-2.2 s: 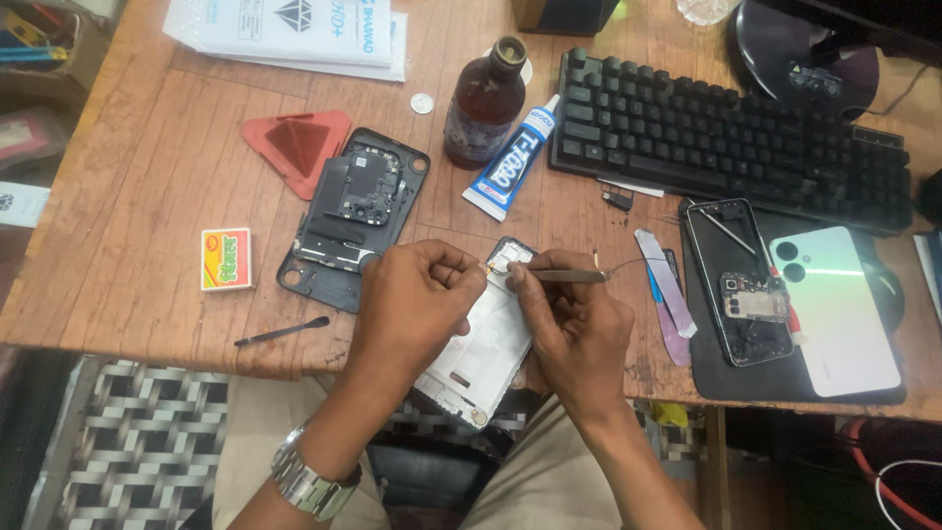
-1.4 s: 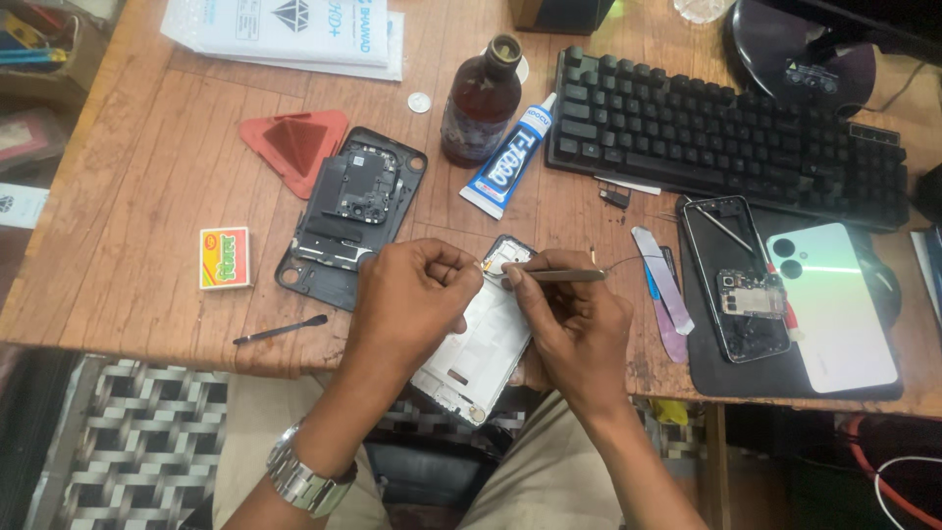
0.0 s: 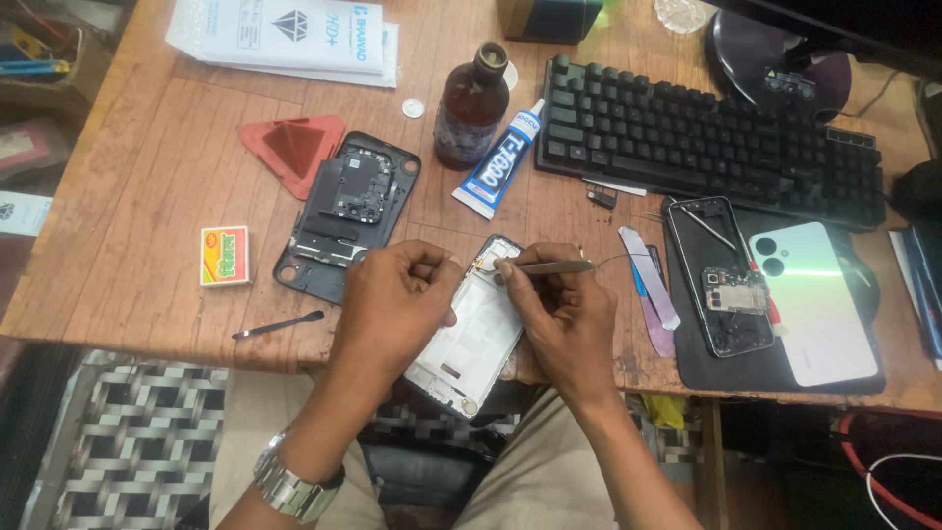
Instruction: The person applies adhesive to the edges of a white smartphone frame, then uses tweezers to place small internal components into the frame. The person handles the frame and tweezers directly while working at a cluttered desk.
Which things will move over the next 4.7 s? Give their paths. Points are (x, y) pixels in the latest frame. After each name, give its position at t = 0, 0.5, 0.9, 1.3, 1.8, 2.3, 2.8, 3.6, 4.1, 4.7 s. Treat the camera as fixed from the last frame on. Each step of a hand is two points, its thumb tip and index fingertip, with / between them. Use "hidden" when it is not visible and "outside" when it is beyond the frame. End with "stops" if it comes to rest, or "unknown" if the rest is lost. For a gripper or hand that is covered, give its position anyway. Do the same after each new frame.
white smartphone frame: (474, 328) (475, 329) (476, 329) (476, 327) (480, 327) (487, 324) (485, 321) (482, 329) (502, 288) (518, 290)
metal tweezers: (545, 268) (542, 269) (545, 266) (544, 264) (601, 274) (578, 295) (567, 256) (576, 277) (631, 281) (643, 293)
left hand: (457, 264)/(451, 274) (457, 277)/(448, 273) (451, 284)/(444, 272) (449, 287)/(443, 273) (455, 287)/(447, 272) (462, 288)/(450, 272) (473, 327)/(435, 285) (437, 387)/(399, 361) (420, 299)/(415, 263) (467, 310)/(464, 252)
right hand: (508, 275)/(519, 261) (506, 274)/(517, 261) (507, 270)/(518, 256) (510, 267)/(520, 254) (574, 261)/(571, 260) (539, 305)/(559, 255) (530, 275)/(551, 266) (544, 287)/(552, 265) (569, 290)/(584, 280) (589, 290)/(598, 265)

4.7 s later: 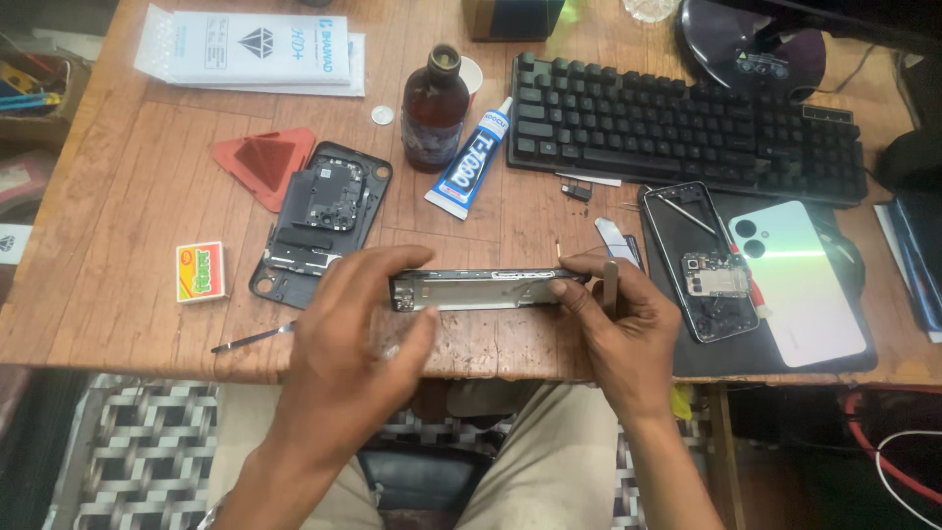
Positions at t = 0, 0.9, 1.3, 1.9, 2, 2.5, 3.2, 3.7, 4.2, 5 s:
white smartphone frame: (483, 290) (526, 290) (531, 291) (534, 293) (534, 293) (532, 292) stops
metal tweezers: (611, 287) (612, 296) (608, 309) hidden hidden hidden hidden (660, 341) (674, 305) (683, 320)
left hand: (427, 311)/(419, 255) (513, 300)/(513, 282) (514, 301)/(514, 285) (518, 299)/(514, 283) (516, 299)/(515, 284) (517, 298)/(519, 281) (520, 307)/(530, 289) stops
right hand: (558, 287)/(566, 262) (557, 289)/(569, 267) (556, 296)/(567, 276) (559, 294)/(560, 279) (557, 296)/(559, 280) (565, 320)/(552, 281) (567, 302)/(582, 287) (610, 298)/(602, 282) (661, 288)/(650, 288) (635, 300)/(654, 295)

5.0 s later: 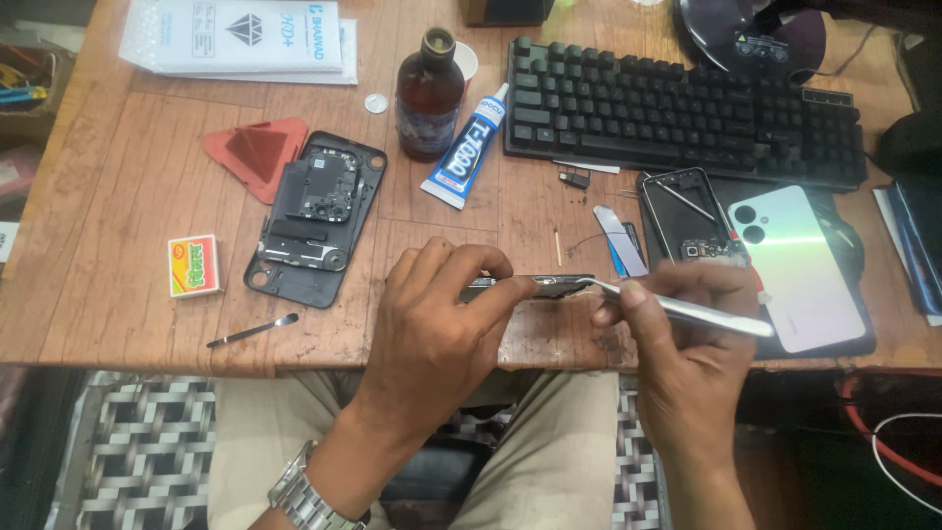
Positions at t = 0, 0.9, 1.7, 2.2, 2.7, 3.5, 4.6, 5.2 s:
white smartphone frame: (523, 286) (519, 285) (520, 286) (522, 285) (521, 287) (514, 289) (511, 287) (501, 290)
metal tweezers: (683, 308) (644, 274) (644, 273) (644, 272) (638, 276) (624, 273) (607, 274) (600, 271)
left hand: (511, 300)/(523, 285) (506, 304)/(526, 286) (505, 306)/(525, 288) (510, 302)/(524, 286) (507, 306)/(515, 289) (490, 298)/(493, 276) (478, 308)/(493, 288) (492, 300)/(466, 262)
right hand: (633, 289)/(653, 283) (591, 281)/(593, 270) (585, 278)/(590, 271) (586, 278)/(595, 270) (586, 280)/(592, 270) (572, 281)/(578, 273) (555, 282)/(560, 270) (546, 281)/(551, 271)

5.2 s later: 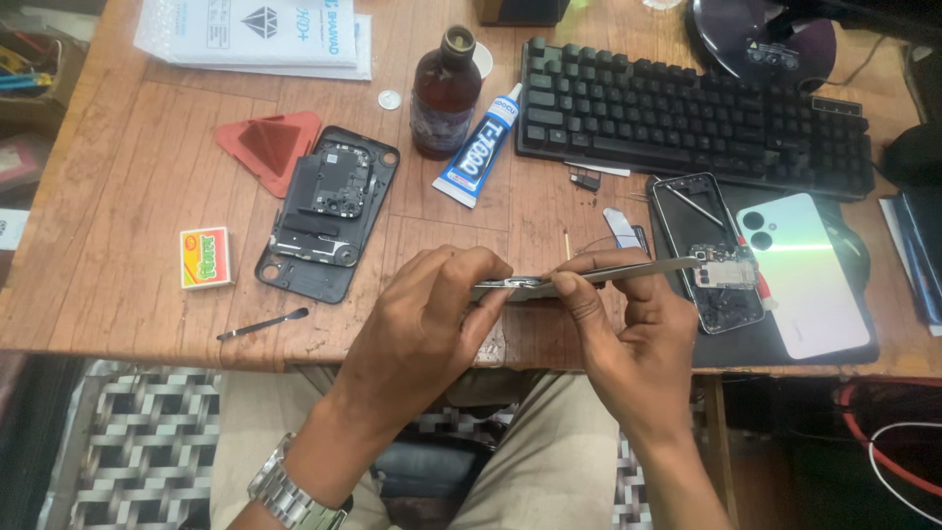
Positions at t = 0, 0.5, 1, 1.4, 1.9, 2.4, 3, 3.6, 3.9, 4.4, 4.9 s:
metal tweezers: (615, 272) (615, 272) (617, 271) (613, 270) (607, 267) (653, 271) (624, 278) (623, 278) (631, 276) (643, 275) (632, 276)
left hand: (508, 298)/(485, 260) (505, 297)/(486, 249) (507, 295)/(489, 238) (504, 293)/(487, 241) (505, 297)/(492, 248) (507, 298)/(501, 251) (507, 295)/(512, 258) (506, 296)/(516, 263) (506, 298)/(517, 280) (508, 298)/(517, 278) (510, 296)/(517, 272)
right hand: (561, 281)/(566, 271) (559, 281)/(565, 271) (562, 281)/(568, 271) (564, 277)/(566, 267) (555, 277)/(559, 269) (599, 273)/(604, 267) (576, 285)/(581, 274) (574, 283)/(580, 270) (579, 283)/(584, 271) (589, 281)/(595, 271) (581, 282)/(585, 275)

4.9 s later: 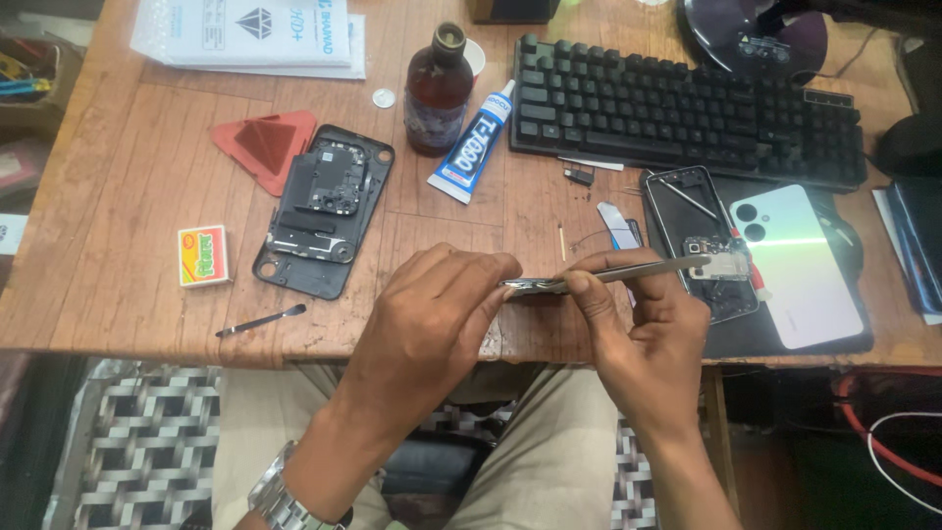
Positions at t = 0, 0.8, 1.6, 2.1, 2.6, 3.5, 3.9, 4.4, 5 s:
white smartphone frame: (523, 287) (532, 285) (533, 286) (530, 288) (529, 290) (532, 289) (531, 288) (530, 257) (502, 269)
metal tweezers: (624, 272) (627, 270) (638, 271) (637, 273) (637, 275) (658, 286) (657, 283) (706, 283) (590, 264)
left hand: (502, 293)/(509, 269) (499, 297)/(515, 279) (501, 297)/(513, 282) (497, 300)/(510, 283) (498, 300)/(510, 283) (497, 300)/(513, 283) (497, 297)/(514, 280) (504, 254)/(525, 209) (480, 279)/(472, 242)
right hand: (573, 279)/(578, 272) (575, 277)/(581, 270) (582, 278)/(592, 271) (582, 278)/(590, 271) (585, 281)/(592, 272) (600, 280)/(608, 276) (602, 276)/(608, 272) (650, 274)/(651, 271) (596, 282)/(611, 280)

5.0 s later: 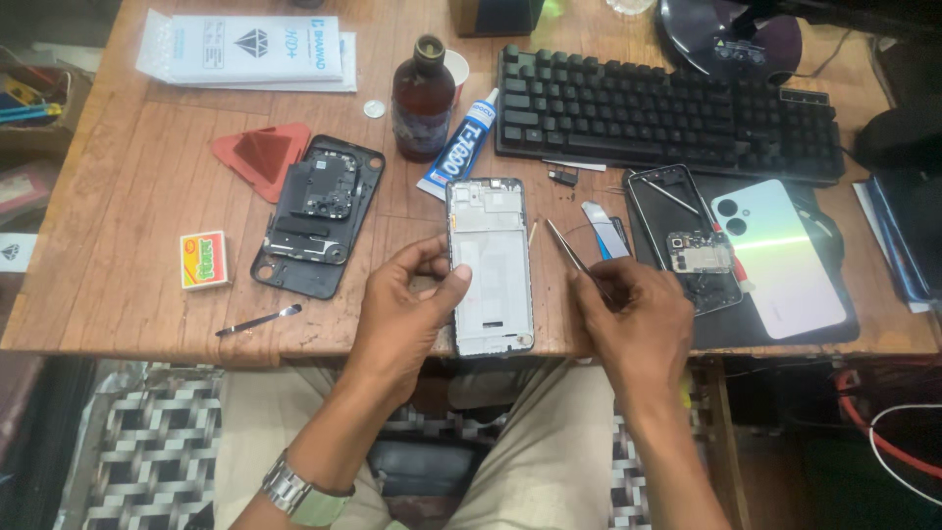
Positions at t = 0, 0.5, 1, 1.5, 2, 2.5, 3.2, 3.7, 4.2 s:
left hand: (469, 275)/(462, 242) (470, 276)/(465, 241) (475, 288)/(470, 247) (471, 287)/(468, 242) (472, 292)/(469, 244) (471, 292)/(469, 241) (454, 271)/(452, 225) (460, 283)/(457, 234) (453, 288)/(449, 263)
right hand: (581, 276)/(596, 274) (572, 279)/(583, 260) (534, 297)/(536, 266) (536, 296)/(536, 269) (533, 298)/(534, 271) (533, 297)/(534, 270) (539, 326)/(536, 299) (533, 338)/(536, 313) (545, 346)/(550, 323)

